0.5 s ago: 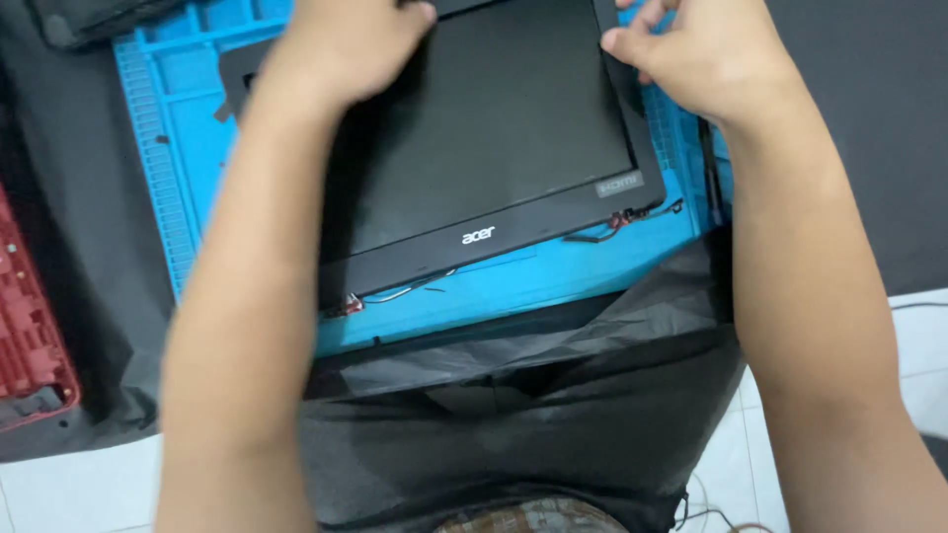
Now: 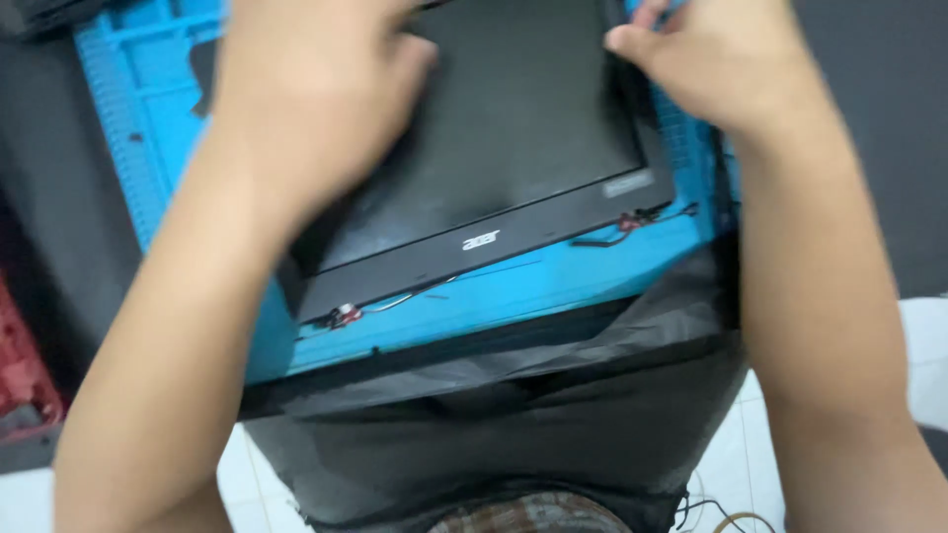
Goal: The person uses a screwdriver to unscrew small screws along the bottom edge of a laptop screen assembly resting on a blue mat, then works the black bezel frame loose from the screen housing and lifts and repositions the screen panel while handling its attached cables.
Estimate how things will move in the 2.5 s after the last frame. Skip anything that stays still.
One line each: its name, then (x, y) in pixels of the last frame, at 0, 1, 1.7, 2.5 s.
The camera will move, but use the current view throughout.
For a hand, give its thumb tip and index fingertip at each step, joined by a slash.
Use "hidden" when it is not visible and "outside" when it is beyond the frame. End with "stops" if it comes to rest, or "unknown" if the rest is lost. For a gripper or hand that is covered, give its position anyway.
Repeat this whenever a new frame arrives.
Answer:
Acer laptop screen assembly with black bezel: (441, 130) (439, 154) (431, 145) (450, 123)
left hand: (437, 87)/(452, 53) (430, 291)/(437, 247) (394, 253)/(405, 230) (285, 236)/(268, 249)
right hand: (612, 40)/(643, 41) (527, 262)/(499, 229) (500, 227)/(479, 209) (527, 151)/(501, 157)

